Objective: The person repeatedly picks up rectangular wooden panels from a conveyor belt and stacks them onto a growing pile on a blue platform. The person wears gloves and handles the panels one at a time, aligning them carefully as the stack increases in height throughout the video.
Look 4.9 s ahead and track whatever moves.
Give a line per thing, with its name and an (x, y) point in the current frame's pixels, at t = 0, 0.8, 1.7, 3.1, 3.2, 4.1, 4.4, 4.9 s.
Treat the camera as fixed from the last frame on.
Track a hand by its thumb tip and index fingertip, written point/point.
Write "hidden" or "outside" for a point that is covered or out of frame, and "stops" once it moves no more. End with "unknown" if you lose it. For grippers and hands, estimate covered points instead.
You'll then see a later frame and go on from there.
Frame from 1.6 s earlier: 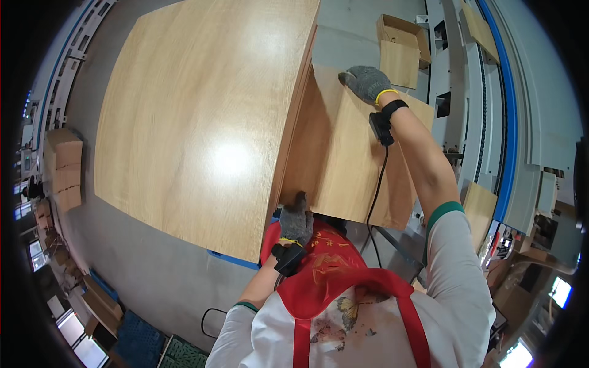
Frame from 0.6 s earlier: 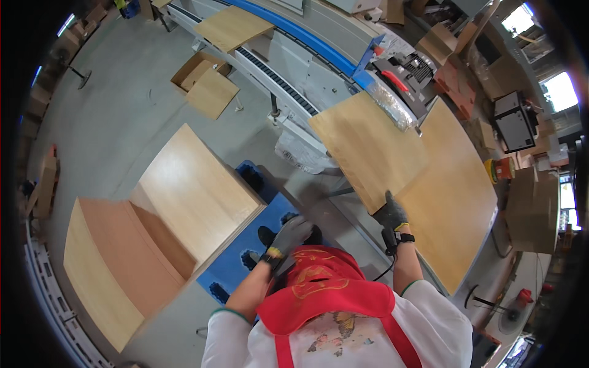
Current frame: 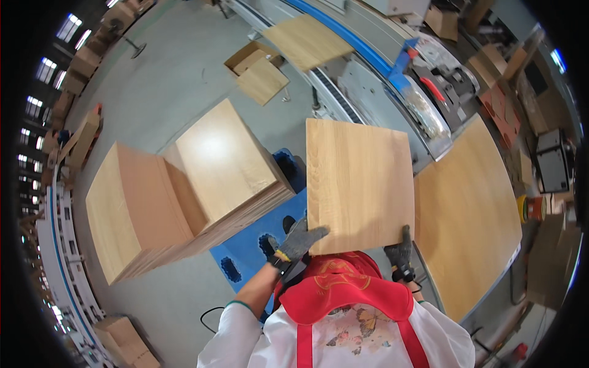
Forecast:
light wooden panel: (359, 186) (150, 187) (106, 186) (106, 186) (106, 186) hidden hidden hidden
light wooden panel: (306, 41) (306, 41) (306, 41) (250, 172) (236, 170) (220, 160) stops
light wooden panel: hidden (282, 61) (282, 61) (282, 61) (282, 61) (282, 61) (388, 151) (391, 167)
left hand: (328, 231)/(325, 221) (216, 224)/(222, 227) (237, 228)/(241, 231) (213, 250)/(223, 241) (218, 242)/(226, 236) (209, 223)/(214, 223) (252, 230)/(256, 226) (348, 213)/(349, 217)
right hand: (408, 226)/(400, 222) (268, 188)/(266, 186) (363, 205)/(373, 191) (300, 197)/(298, 191) (287, 197)/(283, 194) (283, 217)/(279, 211) (383, 198)/(382, 188) (367, 215)/(361, 211)

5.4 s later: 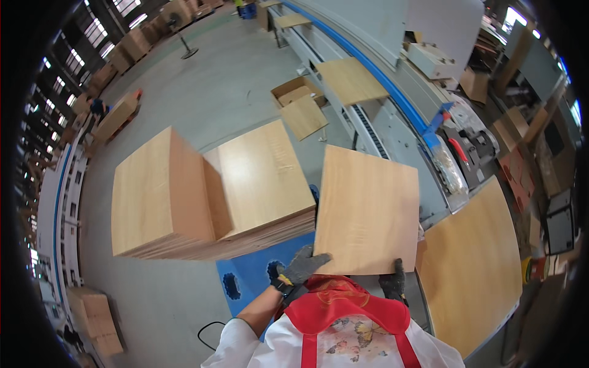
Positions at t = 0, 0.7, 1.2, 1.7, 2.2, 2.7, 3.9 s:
light wooden panel: (367, 212) (252, 182) (251, 177) (256, 176) (256, 176) (256, 176) hidden
light wooden panel: (351, 80) (351, 80) (351, 80) (351, 80) (409, 218) (342, 199) (250, 173)
left hand: (330, 257)/(330, 253) (251, 241)/(245, 240) (245, 239)/(241, 234) (279, 251)/(279, 246) (363, 256)/(361, 256) (296, 248)/(298, 246) (249, 235)/(245, 234)
right hand: (399, 260)/(395, 255) (291, 221)/(290, 216) (288, 225)/(289, 211) (423, 250)/(404, 241) (406, 264)/(396, 256) (380, 247)/(376, 243) (295, 233)/(291, 228)

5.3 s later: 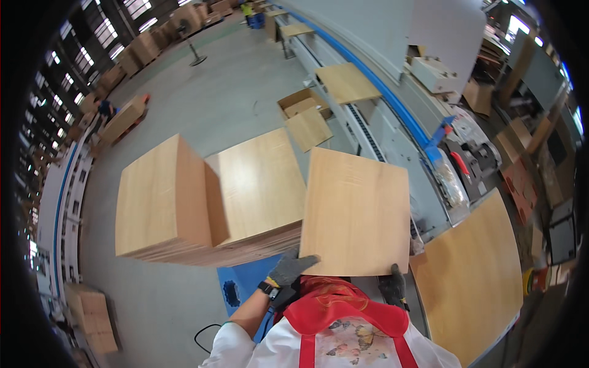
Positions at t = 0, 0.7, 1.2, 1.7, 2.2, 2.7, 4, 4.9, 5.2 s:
light wooden panel: (356, 213) (257, 190) (258, 186) (260, 185) (260, 185) (260, 185) hidden hidden hidden
light wooden panel: (347, 83) (347, 83) (347, 83) (347, 83) (417, 223) (374, 221) (257, 184) stops
light wooden panel: (296, 29) (296, 29) (296, 29) (296, 29) (296, 29) (296, 29) (296, 29) (412, 218) (408, 227)
left hand: (317, 259)/(315, 251) (245, 248)/(243, 244) (246, 248)/(240, 240) (262, 252)/(267, 253) (369, 265)/(369, 267) (335, 265)/(335, 259) (238, 239)/(240, 242) (360, 260)/(361, 260) (373, 262)/(372, 259)
right hand: (395, 265)/(390, 263) (299, 223)/(296, 224) (294, 233)/(295, 223) (375, 259)/(366, 254) (389, 269)/(382, 266) (404, 272)/(399, 265) (301, 244)/(297, 240) (383, 274)/(376, 273) (427, 279)/(419, 272)

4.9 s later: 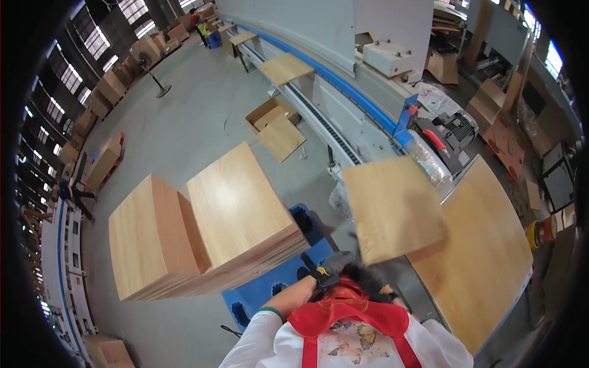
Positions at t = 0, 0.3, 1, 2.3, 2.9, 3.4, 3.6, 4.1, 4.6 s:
light wooden panel: (394, 209) (391, 218) (250, 211) (236, 200) (236, 200) (236, 200) (236, 200) hidden hidden
light wooden panel: (286, 68) (286, 68) (286, 68) (286, 68) (405, 222) (343, 217) (282, 223) (222, 210) (228, 200)
left hand: (352, 259)/(354, 258) (363, 259)/(363, 256) (228, 285)/(235, 276) (282, 268)/(284, 268) (375, 257)/(369, 262) (322, 264)/(322, 255) (252, 281)/(265, 272) (234, 271)/(223, 265) (223, 260)/(224, 265)
right hand: (379, 268)/(371, 268) (424, 265)/(415, 258) (317, 257)/(314, 251) (406, 233)/(391, 233) (369, 283)/(368, 273) (396, 252)/(389, 246) (356, 241)/(348, 238) (275, 233)/(273, 233) (272, 249)/(270, 235)

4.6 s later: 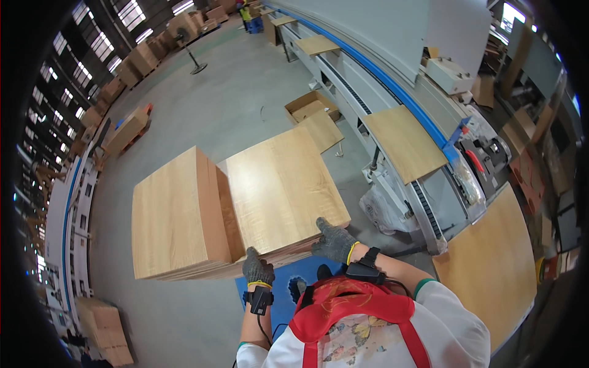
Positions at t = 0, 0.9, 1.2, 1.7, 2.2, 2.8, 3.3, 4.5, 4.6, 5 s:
light wooden panel: (405, 143) (446, 210) (450, 232) (415, 208) (297, 209) (277, 192) (288, 192) (288, 192) (288, 192) hidden
light wooden panel: (316, 44) (316, 44) (316, 44) (316, 44) (316, 44) (316, 44) (316, 44) (404, 210) (383, 206) (305, 200)
left hand: (261, 251)/(261, 256) (372, 258)/(373, 254) (401, 267)/(401, 266) (379, 262)/(373, 253) (279, 269)/(279, 267) (266, 266)/(259, 252) (300, 275)/(295, 270) (377, 269)/(373, 260) (354, 269)/(351, 263) (260, 277)/(270, 268)
right hand: (316, 245)/(315, 230) (402, 261)/(404, 259) (424, 278)/(416, 277) (430, 261)/(429, 259) (357, 244)/(351, 248) (327, 225)/(321, 238) (416, 241)/(404, 242) (429, 258)/(423, 253) (420, 253)/(413, 247) (352, 254)/(343, 245)

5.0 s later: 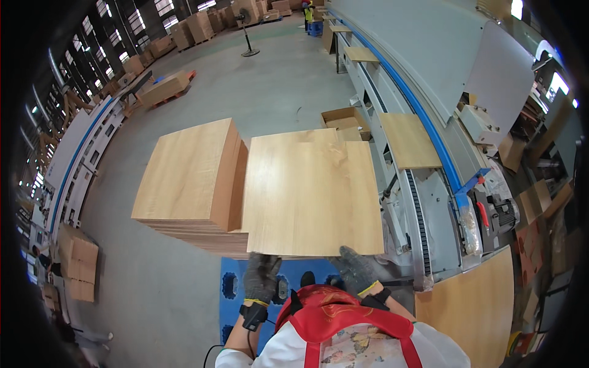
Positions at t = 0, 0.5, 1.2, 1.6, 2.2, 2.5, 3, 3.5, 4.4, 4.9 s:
light wooden panel: (315, 198) (295, 183) (290, 183) (290, 183) (290, 183) (290, 183) hidden hidden hidden hidden
light wooden panel: (410, 140) (410, 140) (410, 140) (423, 266) (410, 261) (388, 244) (291, 203) (281, 183) (291, 179) (291, 179)
light wooden panel: (361, 54) (361, 54) (361, 54) (361, 54) (361, 54) (361, 54) (361, 54) (361, 54) (361, 54) (440, 253)
left hand: (250, 253)/(261, 249) (262, 239)/(259, 237) (315, 275)/(316, 267) (369, 282)/(370, 277) (370, 293)/(368, 289) (347, 285)/(346, 274) (259, 253)/(262, 246) (262, 230)/(251, 229) (296, 279)/(294, 279) (367, 290)/(370, 287)
right hand: (342, 261)/(336, 250) (315, 227)/(305, 236) (379, 258)/(371, 257) (390, 259)/(383, 256) (420, 313)/(414, 307) (408, 298)/(400, 291) (350, 244)/(340, 244) (333, 220)/(315, 233) (398, 293)/(381, 293) (436, 291)/(428, 285)

